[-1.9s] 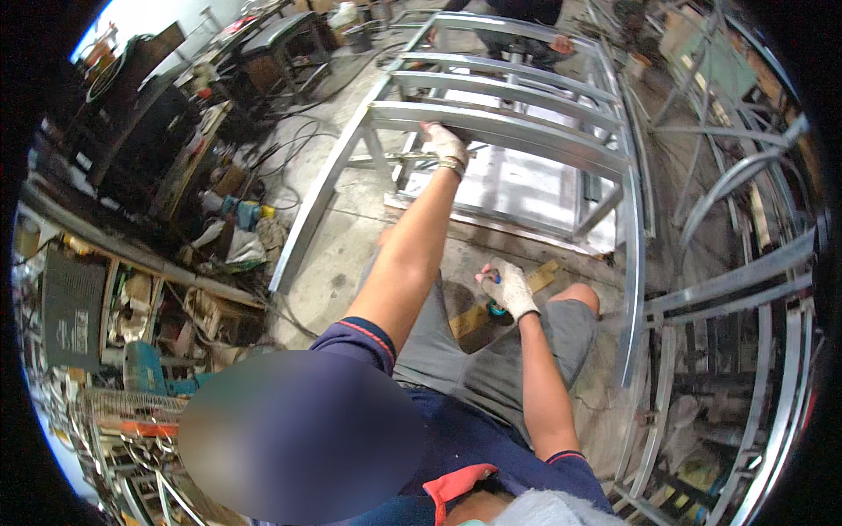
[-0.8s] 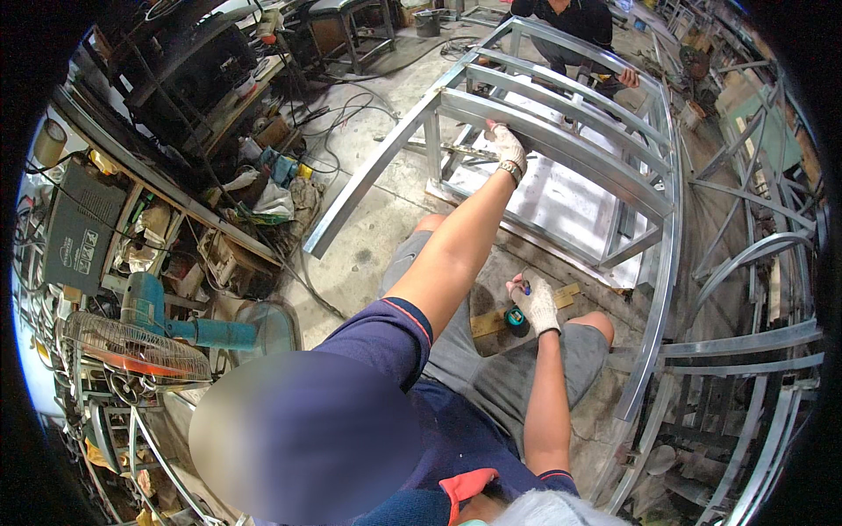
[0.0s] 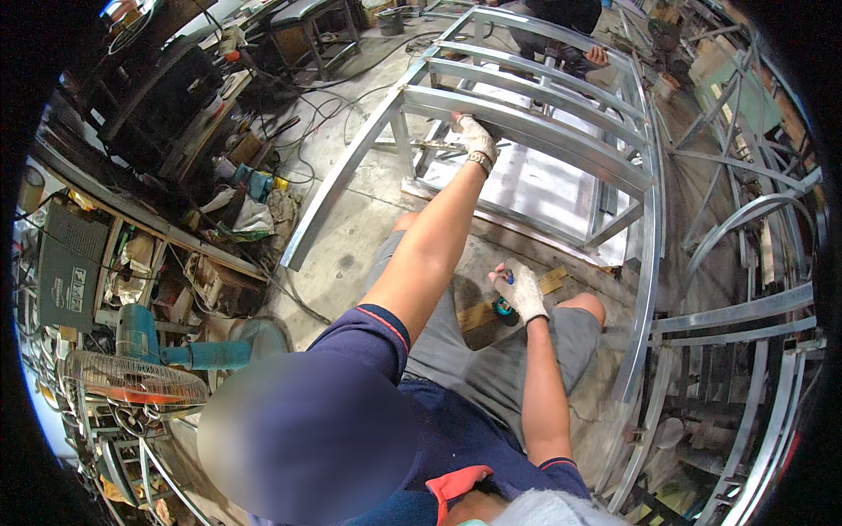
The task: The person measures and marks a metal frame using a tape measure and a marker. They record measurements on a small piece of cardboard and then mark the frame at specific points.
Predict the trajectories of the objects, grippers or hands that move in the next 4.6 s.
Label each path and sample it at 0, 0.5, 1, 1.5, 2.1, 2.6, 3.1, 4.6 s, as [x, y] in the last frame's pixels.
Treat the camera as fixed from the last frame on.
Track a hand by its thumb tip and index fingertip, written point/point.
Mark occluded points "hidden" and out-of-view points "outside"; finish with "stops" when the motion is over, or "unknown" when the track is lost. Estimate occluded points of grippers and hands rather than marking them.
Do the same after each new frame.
blue-capped marker pen: [509, 276] [504, 278] [503, 277] [497, 274] [496, 272] [494, 269] [488, 272] [512, 272]

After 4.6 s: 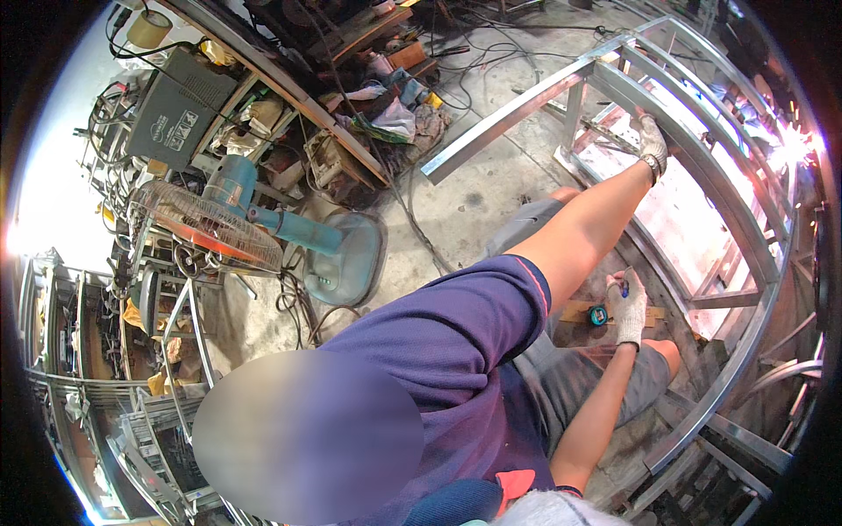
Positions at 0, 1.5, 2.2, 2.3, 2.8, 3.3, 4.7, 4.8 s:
blue-capped marker pen: [624, 288] [617, 290] [604, 276] [602, 274] [613, 267] [611, 265] hidden hidden
left hand: [635, 106]/[652, 116] [634, 92]/[647, 108] [627, 87]/[653, 98] [622, 83]/[652, 96] [612, 75]/[648, 92] [620, 75]/[651, 93] [613, 76]/[637, 87] [614, 76]/[638, 88]

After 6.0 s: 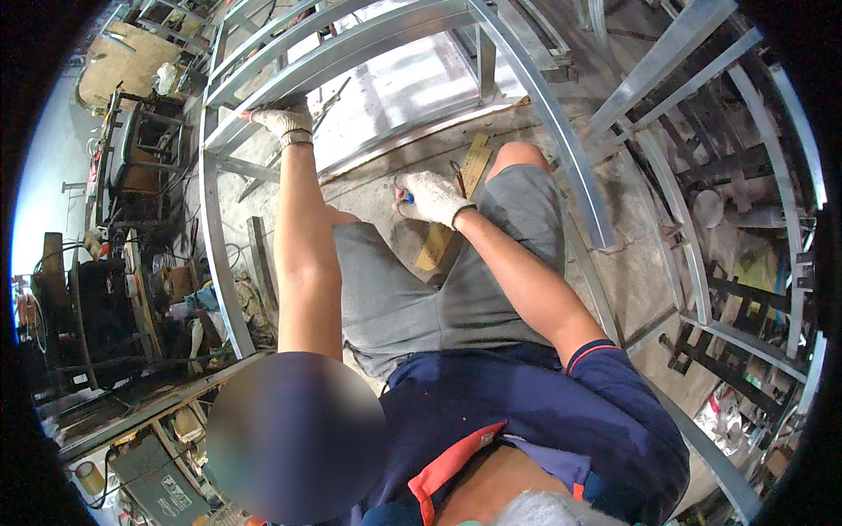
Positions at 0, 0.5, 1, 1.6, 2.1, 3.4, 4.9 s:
blue-capped marker pen: [407, 197] [409, 197] [448, 24] [542, 2] outside outside [205, 128]
left hand: [235, 118]/[258, 85] [235, 119]/[259, 88] [241, 114]/[263, 85] [245, 113]/[267, 88] [246, 113]/[265, 87] [247, 112]/[268, 93] [272, 92]/[310, 67]
right hand: [394, 207]/[403, 194] [401, 206]/[406, 194] [417, 35]/[415, 40] [520, 2]/[529, 16] [513, 4]/[525, 11] [513, 1]/[527, 12] [200, 149]/[209, 146]

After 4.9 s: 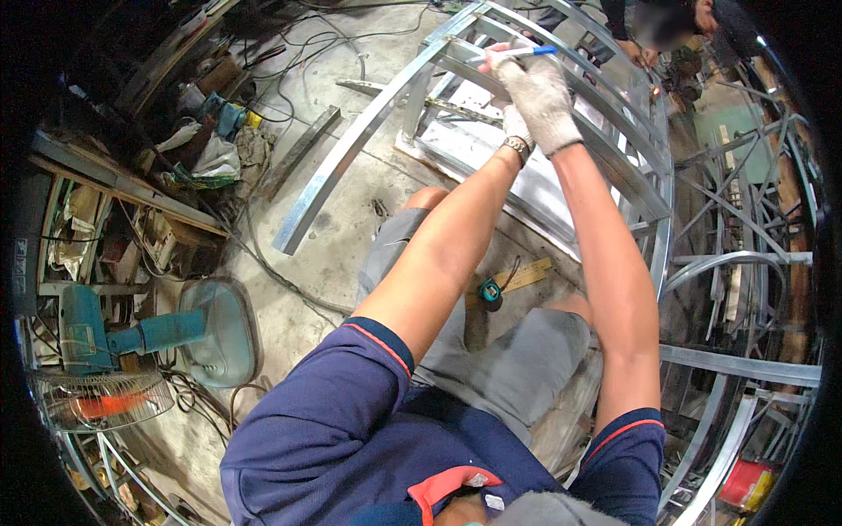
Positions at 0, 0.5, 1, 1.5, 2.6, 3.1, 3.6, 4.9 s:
blue-capped marker pen: [516, 53] [457, 37] [462, 36] [461, 38] [548, 73] [506, 280] [485, 264] [465, 268]
left hand: [512, 79]/[538, 99] [511, 87]/[527, 110] [514, 92]/[523, 114] [516, 92]/[518, 112] [517, 84]/[502, 101] [503, 77]/[493, 90] [491, 74]/[498, 80] [477, 78]/[502, 75]
right hand: [492, 53]/[487, 58] [436, 41]/[443, 50] [442, 40]/[452, 44] [437, 41]/[444, 46] [519, 65]/[518, 71] [497, 272]/[496, 279] [482, 264]/[478, 263] [460, 267]/[466, 266]

